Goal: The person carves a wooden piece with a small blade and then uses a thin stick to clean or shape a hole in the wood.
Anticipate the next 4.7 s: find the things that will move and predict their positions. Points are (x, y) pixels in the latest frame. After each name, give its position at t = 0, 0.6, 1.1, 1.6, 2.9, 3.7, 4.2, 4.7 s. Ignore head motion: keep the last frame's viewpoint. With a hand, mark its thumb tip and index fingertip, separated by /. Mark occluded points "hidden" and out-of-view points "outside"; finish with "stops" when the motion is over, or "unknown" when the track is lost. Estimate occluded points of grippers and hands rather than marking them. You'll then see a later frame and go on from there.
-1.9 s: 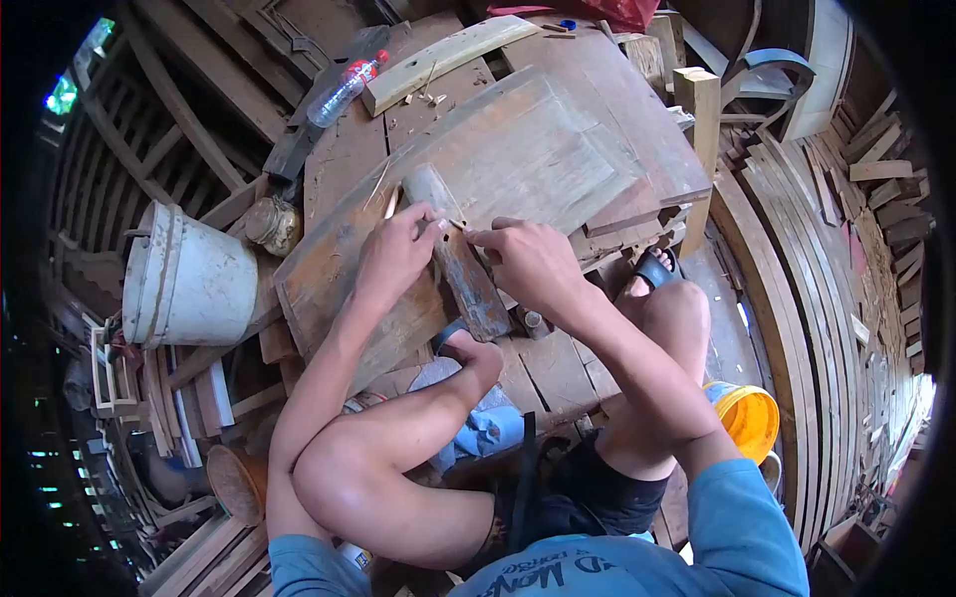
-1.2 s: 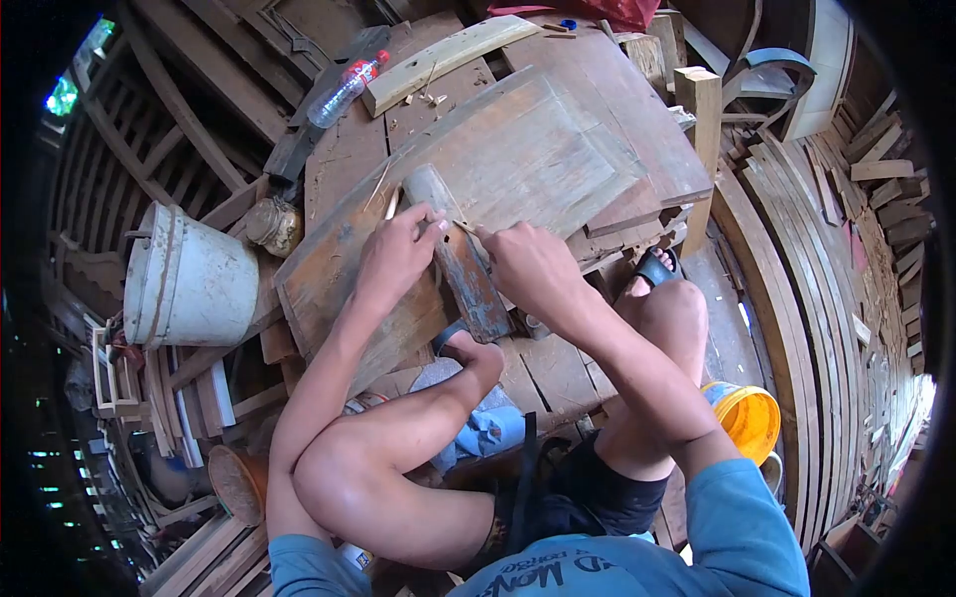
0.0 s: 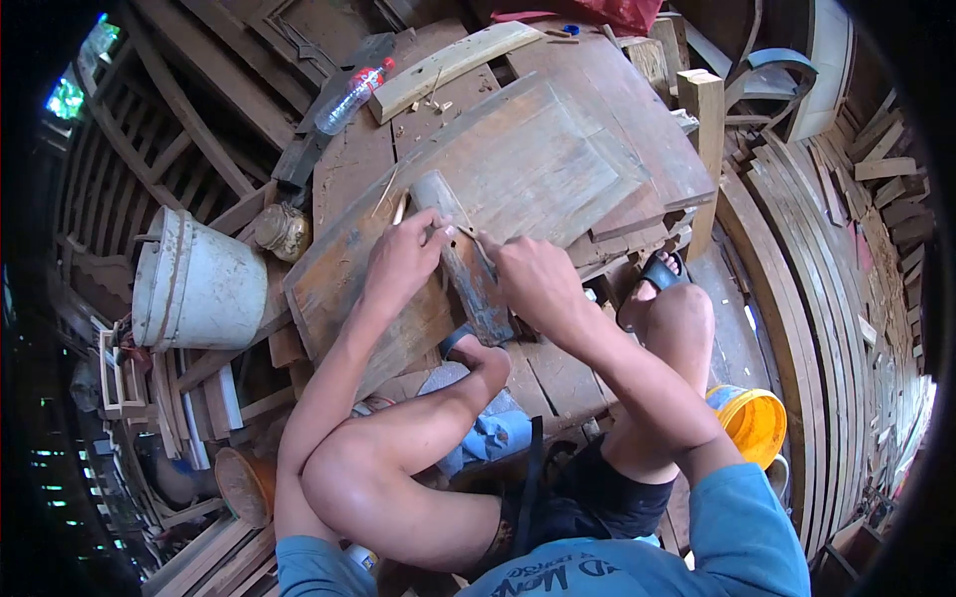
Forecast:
right hand: (499, 267)/(487, 236) (504, 262)/(485, 233) (511, 267)/(483, 237) (506, 263)/(484, 242) (495, 268)/(495, 251) (496, 269)/(494, 256) (491, 265)/(484, 237) (497, 268)/(485, 233)

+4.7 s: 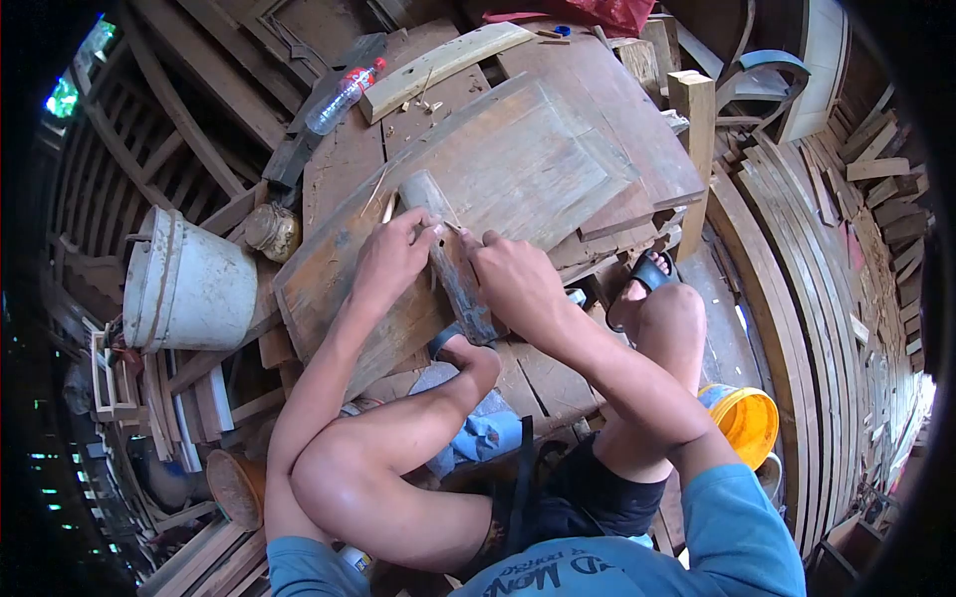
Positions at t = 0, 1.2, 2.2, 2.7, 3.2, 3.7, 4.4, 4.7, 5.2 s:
thin wooden stick: (457, 231) (460, 234) (463, 234) (465, 232) (464, 230) (464, 232) (476, 239) stops
right hand: (486, 267)/(473, 232) (486, 263)/(477, 236) (491, 264)/(475, 236) (496, 262)/(471, 226) (502, 263)/(476, 227) (495, 261)/(475, 234) (492, 248)/(498, 248) stops

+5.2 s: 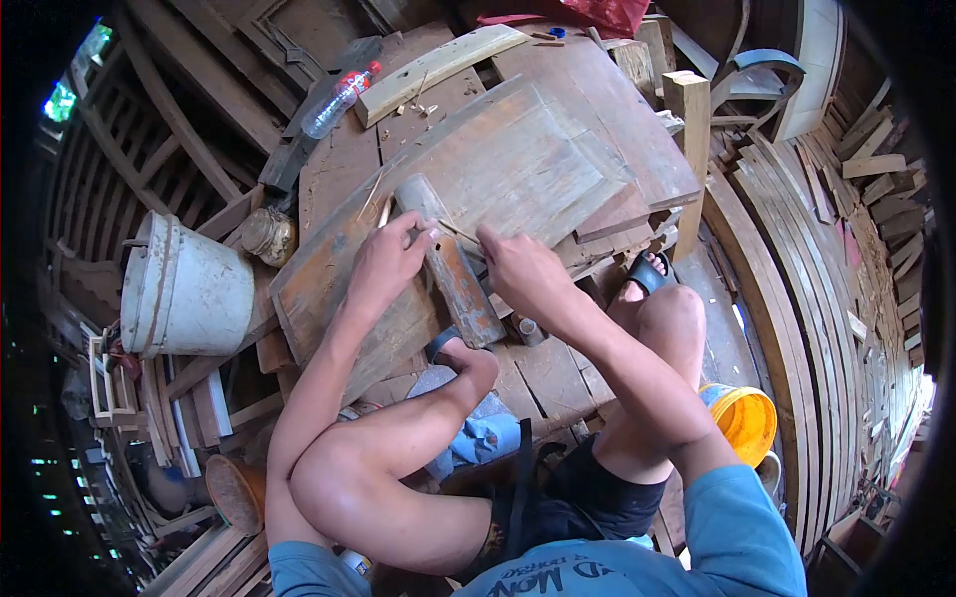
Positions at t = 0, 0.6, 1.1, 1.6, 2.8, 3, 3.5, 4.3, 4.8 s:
left hand: (433, 232)/(422, 232) (432, 228)/(424, 222) (434, 231)/(423, 230) (432, 232)/(422, 227) (434, 231)/(434, 199) (433, 227)/(431, 197) (428, 223)/(427, 205) (413, 218)/(418, 203) (410, 223)/(406, 178)
right hand: (489, 249)/(492, 246) (494, 257)/(491, 245) (482, 255)/(484, 243) (481, 258)/(489, 249) (480, 245)/(492, 240) (482, 239)/(494, 234) (484, 237)/(497, 231) stops

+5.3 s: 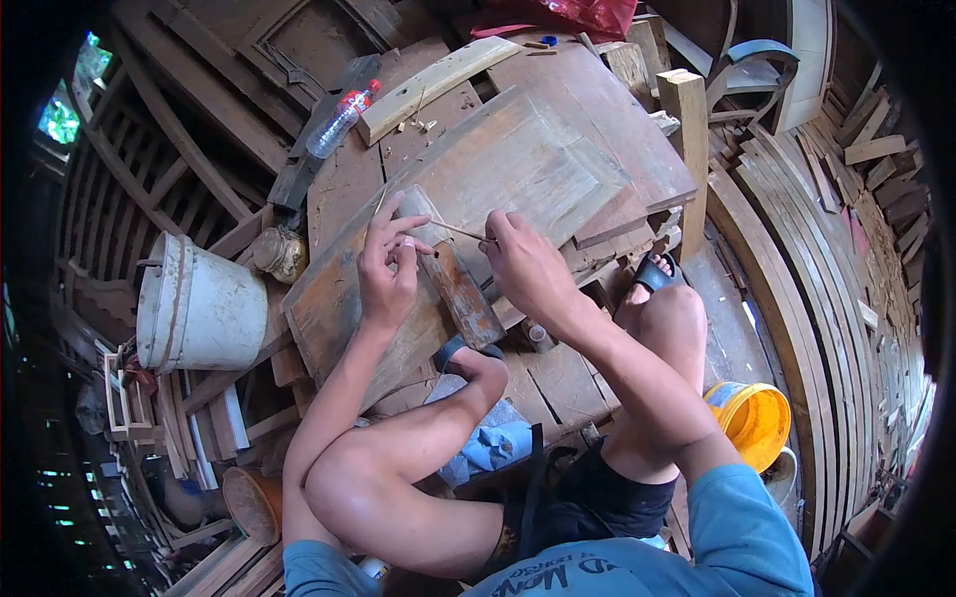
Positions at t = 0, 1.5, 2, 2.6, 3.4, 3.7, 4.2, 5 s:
thin wooden stick: hidden (485, 205) (486, 195) (484, 204) (466, 185) (461, 178) (475, 201) (474, 188)
wooden hand plane: (447, 269) (445, 265) (460, 239) (446, 235) (445, 235) (447, 234) (450, 231) (455, 230)
left hand: (409, 237)/(399, 193) (467, 265)/(413, 214) (440, 279)/(435, 239) (440, 269)/(418, 255) (444, 268)/(420, 259) stops

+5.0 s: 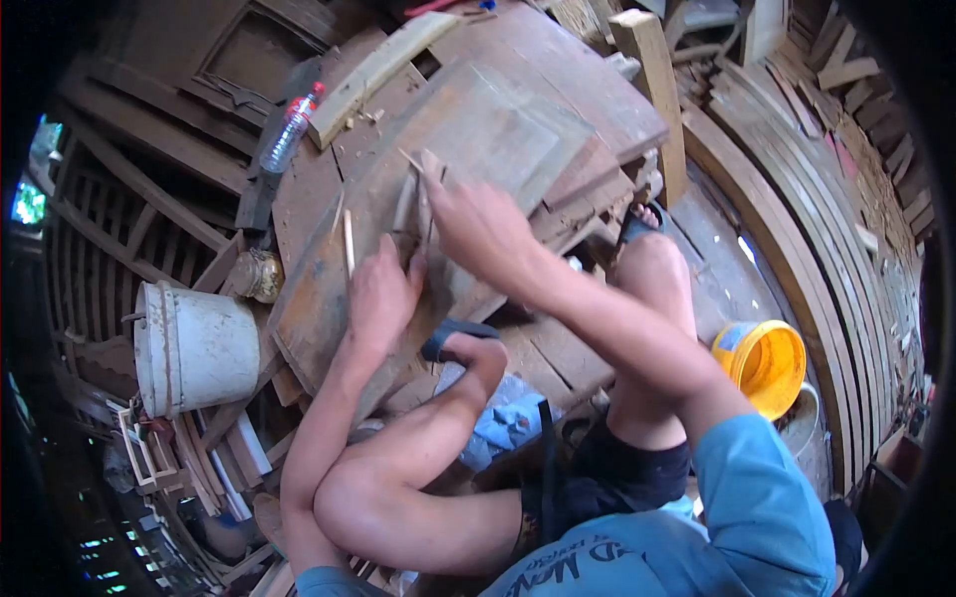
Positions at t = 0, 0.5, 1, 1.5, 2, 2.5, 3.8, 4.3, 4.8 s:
thin wooden stick: (423, 172) (410, 152) (435, 179) (409, 159) (433, 172) (431, 170) (446, 175) (433, 161) (425, 154)
right hand: (449, 215)/(442, 187) (435, 188)/(415, 150) (472, 221)/(462, 207) (437, 189)/(438, 184) (467, 213)/(462, 196) (463, 216)/(462, 214) (463, 214)/(465, 211) (461, 200)/(449, 180) (453, 191)/(443, 179)

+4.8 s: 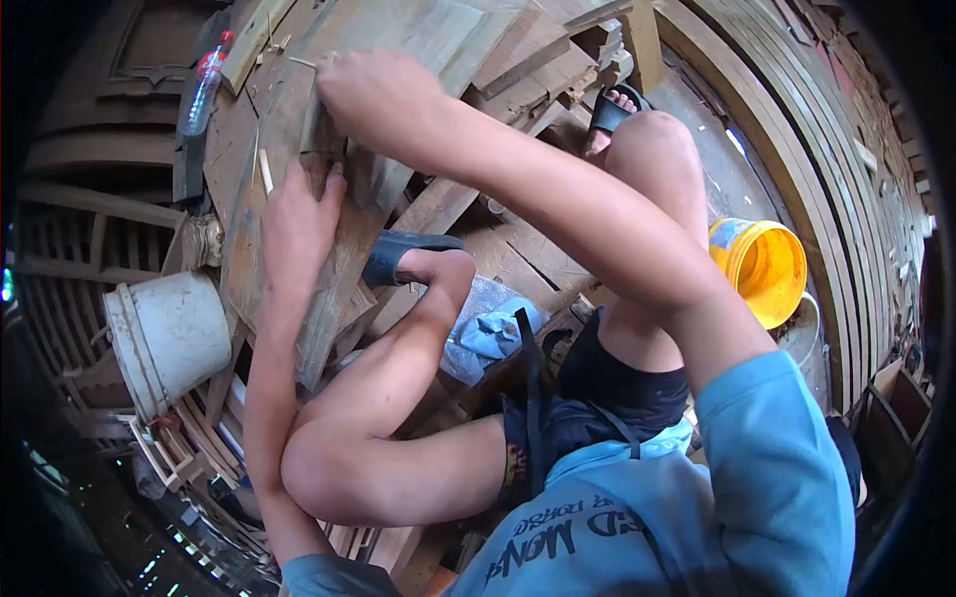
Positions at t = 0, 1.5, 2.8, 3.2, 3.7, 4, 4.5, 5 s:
thin wooden stick: (314, 66) (317, 69) (306, 91) (288, 145) (288, 155) (286, 157) (310, 183) (364, 99)
wooden hand plane: (323, 137) (321, 138) (311, 143) (278, 146) (278, 146) (278, 146) (278, 146) (310, 151)
left hand: (337, 168)/(303, 173) (338, 166)/(306, 175) (315, 172)/(286, 172) (252, 147)/(268, 121) (234, 155)/(259, 134) (220, 157)/(250, 141) (227, 157)/(270, 151) (333, 185)/(283, 157)
right hand: (355, 97)/(344, 86) (353, 90)/(332, 78) (352, 85)/(349, 107) (324, 139)/(334, 169) (325, 156)/(346, 183) (327, 153)/(349, 181) (317, 191)/(337, 189) (359, 112)/(351, 93)

